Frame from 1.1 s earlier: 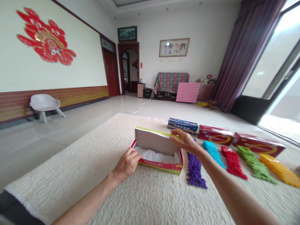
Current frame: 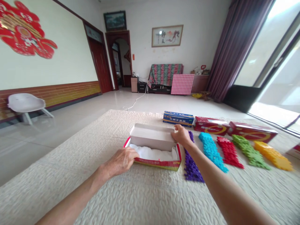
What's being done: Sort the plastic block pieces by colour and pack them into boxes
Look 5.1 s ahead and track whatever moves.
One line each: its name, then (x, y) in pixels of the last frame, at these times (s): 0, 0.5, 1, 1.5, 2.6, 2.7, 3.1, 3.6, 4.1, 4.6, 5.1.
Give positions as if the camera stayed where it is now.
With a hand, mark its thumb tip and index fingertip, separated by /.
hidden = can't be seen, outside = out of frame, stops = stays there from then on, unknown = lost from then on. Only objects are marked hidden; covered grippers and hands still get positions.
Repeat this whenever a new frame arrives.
red and yellow cardboard box: (154, 152) (158, 147) stops
purple plastic block piece: (194, 177) (194, 177) (194, 177) (193, 175) (142, 141) (142, 142) (141, 140) (140, 142) (142, 143) (142, 143) hidden
left hand: (132, 158)/(137, 161) (141, 152)/(146, 152) (142, 151)/(148, 148) (143, 152)/(149, 147) (137, 131)/(140, 136) (137, 131)/(140, 136) (137, 131)/(139, 136) (138, 131)/(139, 136) (138, 132)/(142, 132) (141, 133)/(144, 130) (144, 143)/(146, 144)
right hand: (172, 131)/(172, 125) (181, 137)/(178, 137) (195, 176)/(191, 162) (198, 177)/(191, 173) (145, 139)/(139, 141) (144, 139)/(138, 142) (138, 142)/(137, 144) (141, 139)/(140, 141) (144, 135)/(144, 137) (169, 137)/(168, 138) (181, 143)/(179, 144)

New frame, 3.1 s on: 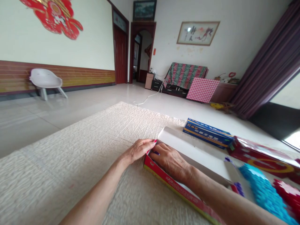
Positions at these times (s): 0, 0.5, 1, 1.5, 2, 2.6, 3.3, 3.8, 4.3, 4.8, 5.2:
red and yellow cardboard box: (189, 176) (189, 176) (189, 176) (189, 176) (189, 176) (186, 173) (189, 167) stops
left hand: (156, 143)/(156, 150) (156, 142)/(155, 150) (157, 144)/(160, 144) (161, 148)/(166, 143) (161, 162)/(163, 163) (159, 151)/(158, 155) (160, 151)/(160, 152) (159, 151)/(159, 153) (158, 146)/(158, 150) (158, 148)/(155, 152) (156, 147)/(154, 152)
right hand: (153, 159)/(151, 160) (159, 155)/(155, 157) (166, 152)/(165, 155) (213, 171)/(208, 170) (240, 194)/(233, 193) (224, 203)/(219, 209) (228, 195)/(221, 198) (240, 197)/(227, 186) (270, 223)/(256, 212) outside/(251, 222) outside

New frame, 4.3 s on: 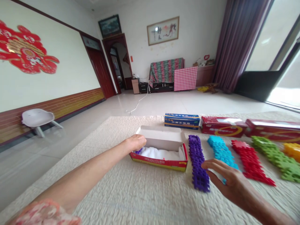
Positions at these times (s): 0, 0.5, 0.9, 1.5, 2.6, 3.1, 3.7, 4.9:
purple plastic window block piece: (202, 184) (202, 184) (202, 183) (151, 150) (143, 152) stops
purple plastic window block piece: hidden hidden hidden hidden hidden (193, 174) (202, 179) (158, 146)
left hand: (138, 146)/(139, 149) (138, 147)/(138, 151) (137, 147)/(137, 151) (138, 145)/(138, 149) (139, 144)/(137, 148) (148, 143)/(147, 147) (171, 164)/(173, 164) (135, 145)/(139, 141)
right hand: (208, 172)/(202, 168) (209, 188)/(201, 176) (206, 186)/(202, 179) (153, 145)/(152, 146) (148, 154)/(146, 155) (171, 142)/(170, 144) (205, 175)/(201, 169) (161, 153)/(157, 143)

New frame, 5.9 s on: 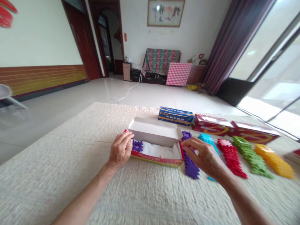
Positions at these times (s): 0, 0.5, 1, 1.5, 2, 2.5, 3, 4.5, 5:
solid purple plastic block piece: (192, 173) (192, 173) (195, 183) (194, 161) (151, 147) (148, 150) stops
purple plastic window block piece: hidden hidden hidden hidden hidden hidden (189, 167) (191, 180) (168, 146)
right hand: (186, 147)/(182, 148) (193, 175)/(190, 163) (196, 182)/(193, 176) (190, 168)/(189, 156) (152, 152)/(149, 145) (151, 154)/(146, 148) (172, 144)/(171, 147) (193, 188)/(191, 177) (171, 151)/(171, 144)

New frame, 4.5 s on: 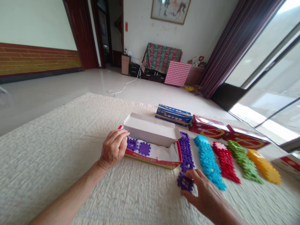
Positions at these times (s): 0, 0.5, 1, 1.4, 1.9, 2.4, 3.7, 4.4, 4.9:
purple plastic window block piece: (185, 182) (165, 146) (160, 153) (160, 153) (160, 153) (160, 153) hidden hidden hidden
purple plastic window block piece: (187, 166) (187, 166) (187, 166) (187, 166) (193, 171) (164, 149) (161, 153) stops
purple plastic block piece: hidden hidden hidden hidden (186, 163) hidden (182, 151) (146, 149) (146, 149)
right hand: (187, 190)/(185, 179) (169, 152)/(169, 144) (185, 152)/(186, 151) (191, 175)/(188, 161) (193, 175)/(192, 165) (168, 152)/(169, 143) (180, 158)/(180, 146) (170, 143)/(169, 138) (186, 163)/(184, 152)

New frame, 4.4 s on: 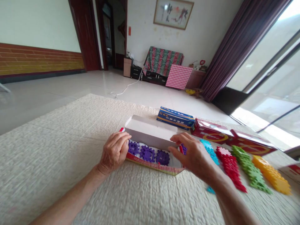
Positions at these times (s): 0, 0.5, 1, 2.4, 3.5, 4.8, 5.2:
purple plastic block piece: hidden (188, 164) (190, 150) (133, 148) stops
purple plastic block piece: hidden hidden hidden (188, 161) (168, 148) (147, 153) (147, 153)
right hand: (172, 147)/(171, 142) (189, 169)/(186, 157) (188, 156)/(188, 144) (190, 161)/(187, 156) (171, 156)/(171, 146) (192, 159)/(189, 149) (188, 165)/(186, 154)

